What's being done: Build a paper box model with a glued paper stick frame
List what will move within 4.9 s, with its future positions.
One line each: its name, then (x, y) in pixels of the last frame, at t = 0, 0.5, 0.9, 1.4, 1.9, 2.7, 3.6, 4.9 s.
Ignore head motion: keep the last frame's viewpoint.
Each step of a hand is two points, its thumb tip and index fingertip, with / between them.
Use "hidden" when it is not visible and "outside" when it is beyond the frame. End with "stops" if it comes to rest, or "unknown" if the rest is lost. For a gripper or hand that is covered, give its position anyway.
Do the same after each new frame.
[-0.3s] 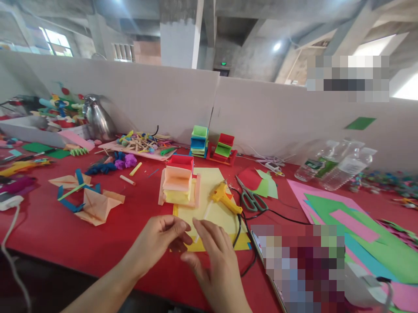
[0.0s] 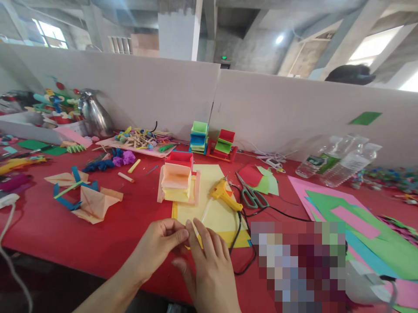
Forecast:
left hand: (192, 228)/(189, 238) (171, 216)/(164, 237) (169, 235)/(165, 249) (176, 215)/(174, 230) (180, 236)/(180, 255) (166, 274)/(166, 280) (171, 235)/(169, 242) (180, 258)/(174, 277)
right hand: (176, 256)/(186, 224) (193, 243)/(192, 227) (179, 245)/(176, 220) (175, 258)/(173, 275) (198, 236)/(192, 234) (196, 235)/(195, 241) (201, 230)/(199, 233) (192, 270)/(188, 274)

